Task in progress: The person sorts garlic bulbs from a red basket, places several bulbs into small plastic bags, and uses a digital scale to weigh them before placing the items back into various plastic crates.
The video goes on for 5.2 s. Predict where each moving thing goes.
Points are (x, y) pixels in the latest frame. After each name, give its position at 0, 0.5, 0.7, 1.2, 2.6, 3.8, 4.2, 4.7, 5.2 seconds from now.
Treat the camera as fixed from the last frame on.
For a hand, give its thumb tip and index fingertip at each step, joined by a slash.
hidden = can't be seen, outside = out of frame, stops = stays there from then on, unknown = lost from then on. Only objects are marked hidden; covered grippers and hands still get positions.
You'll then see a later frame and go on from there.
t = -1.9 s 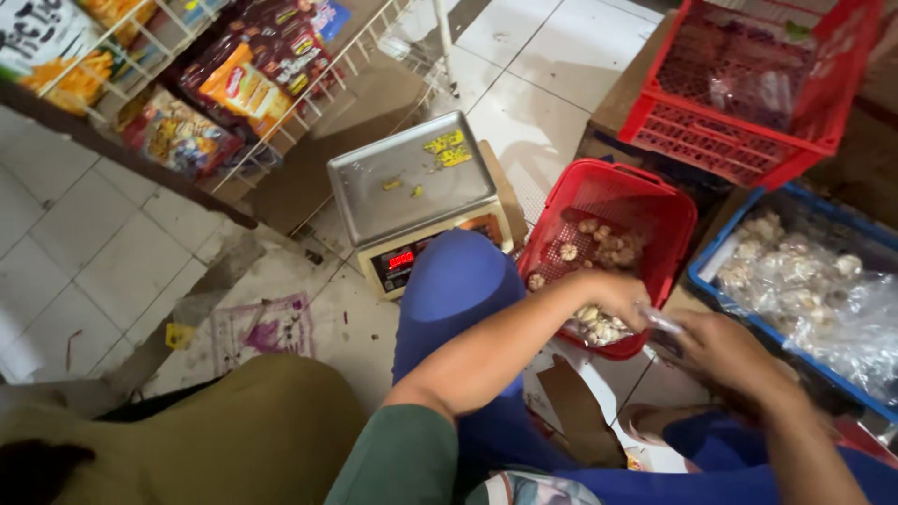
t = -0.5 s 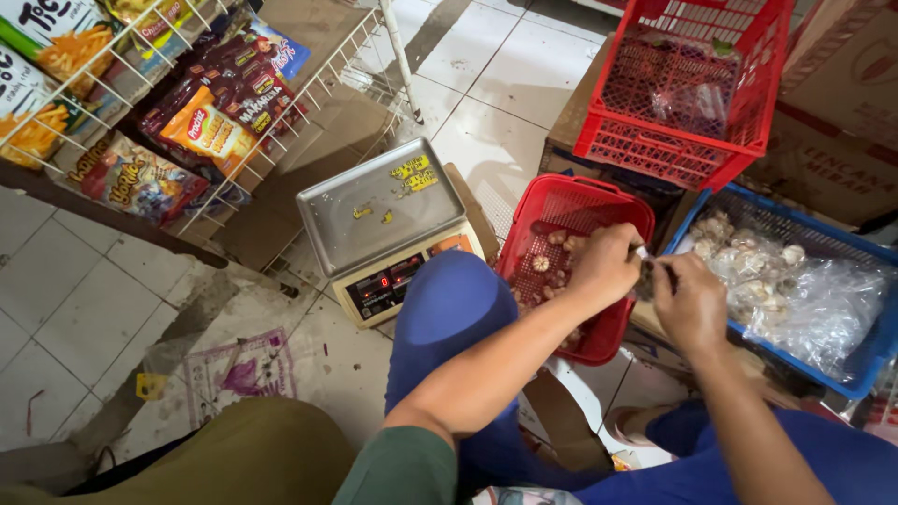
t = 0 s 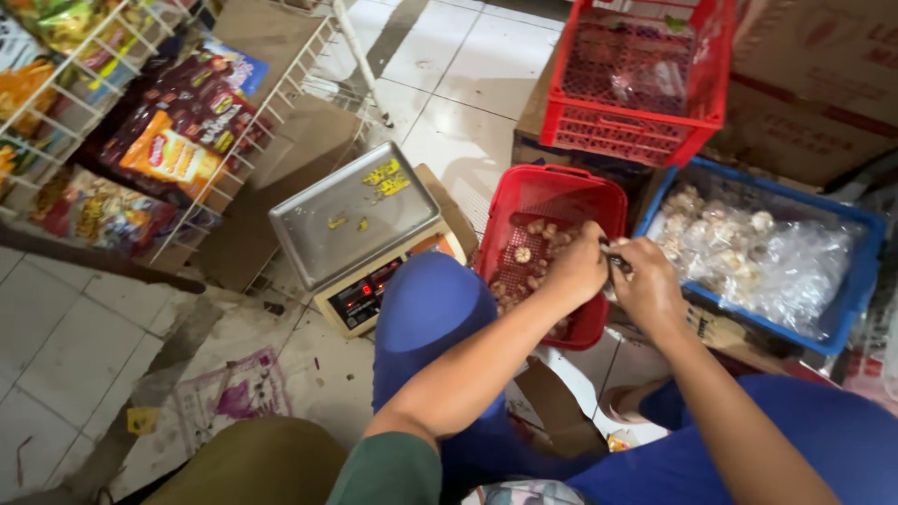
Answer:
small plastic bag of garlic: (609, 274) (614, 301) (599, 302) (615, 271) (626, 276) (625, 296) (622, 296) (621, 272) (636, 284)
left hand: (601, 253)/(600, 243) (620, 289)/(623, 270) (618, 288)/(616, 272) (619, 252)/(616, 252) (634, 266)/(637, 251) (629, 266)/(629, 264) (630, 262)/(632, 255) (627, 257)/(630, 251) (638, 274)/(641, 265)
right hand: (614, 264)/(613, 248) (638, 286)/(630, 269) (626, 288)/(619, 275) (632, 275)/(632, 257) (645, 266)/(649, 257) (648, 270)/(644, 262) (646, 271)/(646, 260) (636, 272)/(644, 261) (638, 279)/(641, 267)

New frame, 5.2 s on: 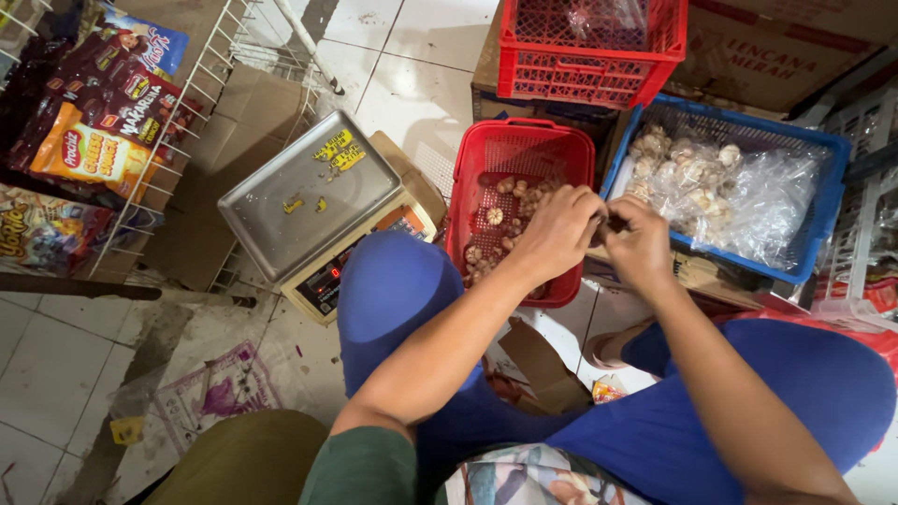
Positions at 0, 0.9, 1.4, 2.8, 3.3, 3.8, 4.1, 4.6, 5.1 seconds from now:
small plastic bag of garlic: (599, 231) (571, 234) (571, 228) (571, 218) (544, 203) (350, 183) stops
left hand: (599, 221)/(600, 211) (581, 202)/(590, 203) (557, 187)/(569, 182) (550, 171)/(573, 168) (541, 275)/(534, 276) (508, 306)/(503, 275) (507, 322)/(503, 309) (509, 326)/(501, 319) (516, 338)/(510, 317)
right hand: (601, 226)/(603, 213) (627, 210)/(622, 196) (565, 231)/(552, 212) (599, 206)/(573, 196) (551, 200)/(540, 190) (408, 180)/(406, 178) (495, 229)/(490, 221) (530, 297)/(521, 288) (376, 226)/(366, 191)

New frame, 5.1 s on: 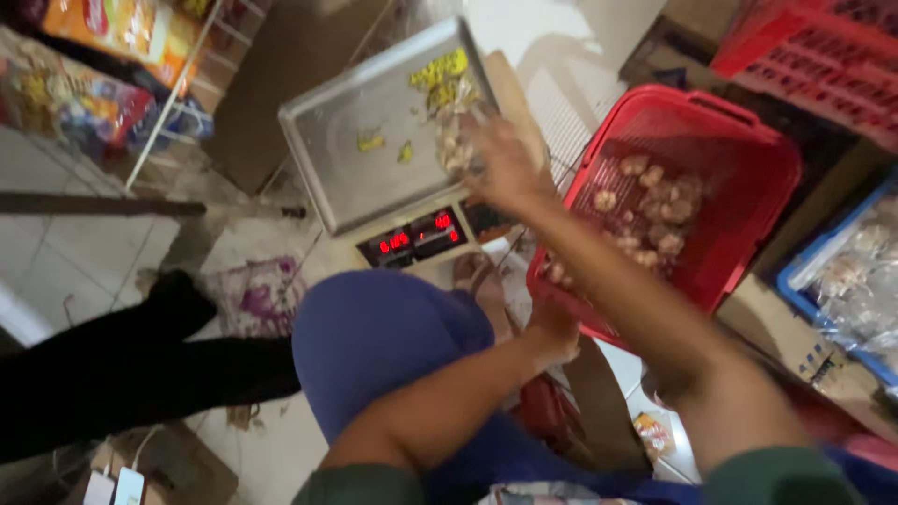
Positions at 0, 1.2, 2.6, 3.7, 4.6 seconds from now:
small plastic bag of garlic: (457, 137) (852, 384) (862, 405) outside hidden
left hand: (577, 349)/(577, 319) (785, 301)/(791, 272) (744, 291)/(742, 256) (711, 232)/(713, 216) (622, 235)/(624, 228)
right hand: (461, 177)/(462, 125) (800, 347)/(840, 291) (842, 343)/(809, 308) outside (619, 282)/(631, 257)

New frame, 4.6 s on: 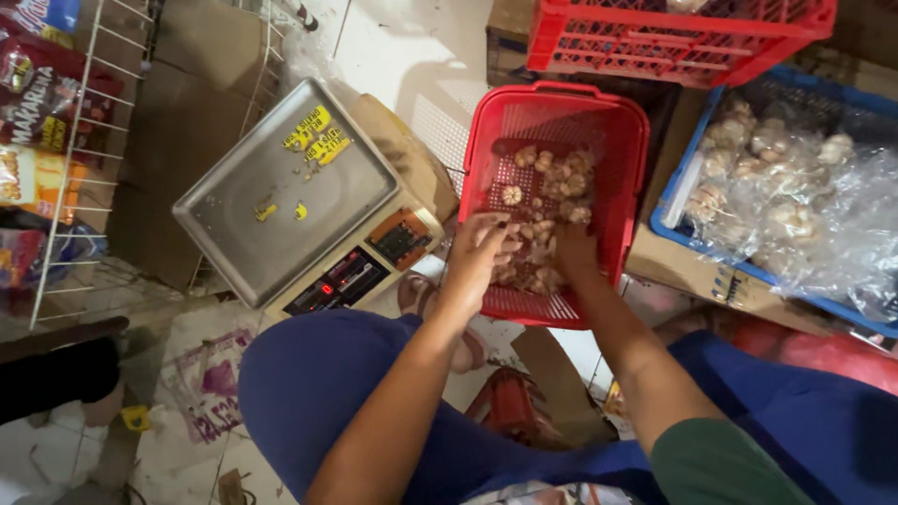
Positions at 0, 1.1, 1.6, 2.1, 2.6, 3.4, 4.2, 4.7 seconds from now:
red plastic basket: (551, 203) (551, 203) (551, 203) (546, 208) (558, 214) (541, 216) (547, 217) (550, 229)
small plastic bag of garlic: (540, 245) outside (689, 12) (689, 12) (689, 12) (689, 12) hidden hidden
small plastic bag of garlic: hidden hidden hidden (535, 247) (540, 239) (689, 94) hidden hidden
left hand: (500, 229)/(504, 222) (539, 238)/(537, 225) (539, 227)/(538, 217) (533, 312)/(522, 295) (535, 361)/(517, 334) (557, 351)/(547, 317) (540, 364)/(528, 338) (543, 372)/(526, 350)
right hand: (551, 262)/(553, 236) outside (692, 77)/(685, 36) (531, 256)/(526, 240) (530, 251)/(529, 232) (683, 111)/(716, 49) (532, 266)/(531, 246) (537, 257)/(544, 249)

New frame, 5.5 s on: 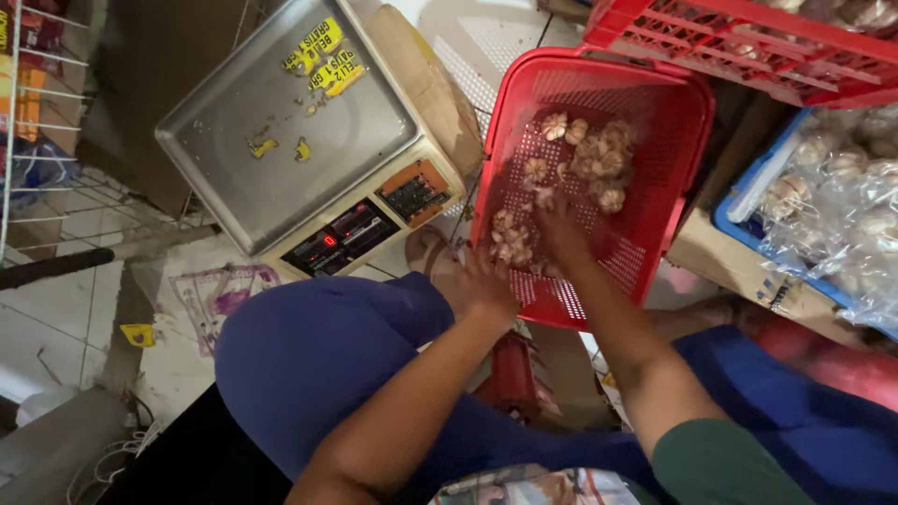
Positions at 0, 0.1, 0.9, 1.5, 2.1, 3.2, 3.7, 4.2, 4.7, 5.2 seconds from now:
red plastic basket: (589, 187) (588, 190) (566, 195) (579, 184) (580, 185) (587, 188) (580, 191) (567, 192) (573, 202) (573, 208)
small plastic bag of garlic: (547, 203) (551, 200) outside hidden hidden hidden hidden hidden hidden hidden
small plastic bag of garlic: (551, 267) (551, 267) (551, 267) (560, 261) (604, 138) hidden hidden hidden hidden hidden
small plastic bag of garlic: (511, 243) (511, 243) (511, 243) (511, 243) (511, 243) (506, 247) (558, 210) outside outside outside
left hand: (512, 298)/(498, 257) (512, 299)/(498, 259) (522, 287)/(506, 259) (519, 291)/(498, 258) (516, 288)/(497, 263) (513, 308)/(499, 277) (529, 305)/(514, 269) (533, 279)/(499, 263) (518, 293)/(501, 262) (516, 309)/(496, 271)
right hand: (540, 237)/(537, 210) (543, 229)/(544, 205) outside (555, 245)/(555, 227) (614, 152)/(618, 107) (510, 263)/(509, 240) (578, 211)/(550, 196) outside (568, 189)/(573, 163) (570, 181)/(588, 149)

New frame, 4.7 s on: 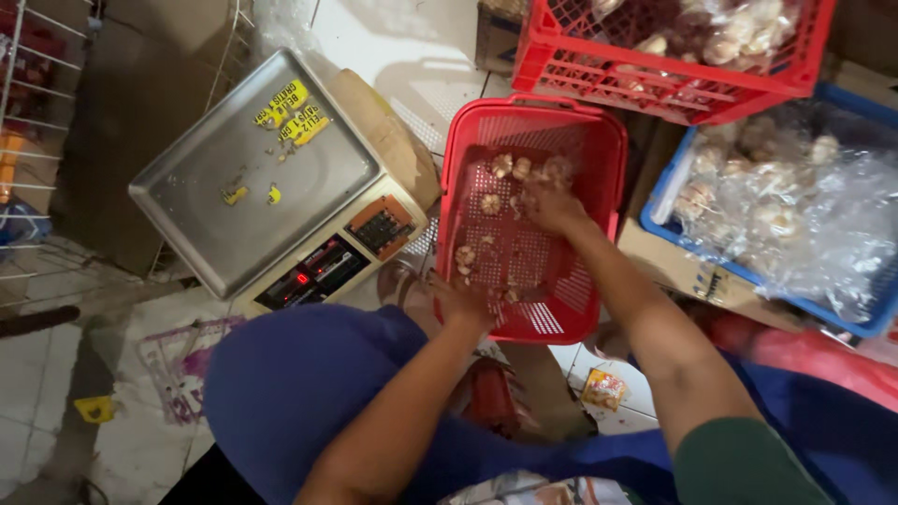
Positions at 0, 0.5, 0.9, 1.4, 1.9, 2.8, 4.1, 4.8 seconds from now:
red plastic basket: (530, 220) (531, 225) (527, 221) (515, 223) (511, 228) (519, 220) (521, 216) (534, 237)
small plastic bag of garlic: (550, 180) (550, 188) (520, 232) (560, 213) (707, 1) hidden (746, 27) (746, 27)
small plastic bag of garlic: hidden hidden hidden (535, 282) (535, 282) (506, 275) (589, 10) (589, 10)
small plastic bag of garlic: hidden hidden (550, 203) (550, 203) (550, 203) (550, 203) (547, 195) (580, 222)
left hand: (489, 308)/(472, 281) (488, 323)/(468, 289) (494, 312)/(476, 287) (503, 311)/(488, 295) (502, 320)/(495, 304) (507, 349)/(486, 328) (511, 346)/(488, 323) (586, 253)/(581, 228)
right hand: (525, 210)/(527, 187) (528, 204)/(540, 175) (525, 231)/(510, 224) (566, 209)/(547, 186) (665, 84)/outside (503, 269)/(505, 244) (537, 210)/(533, 202) (587, 234)/(568, 226)

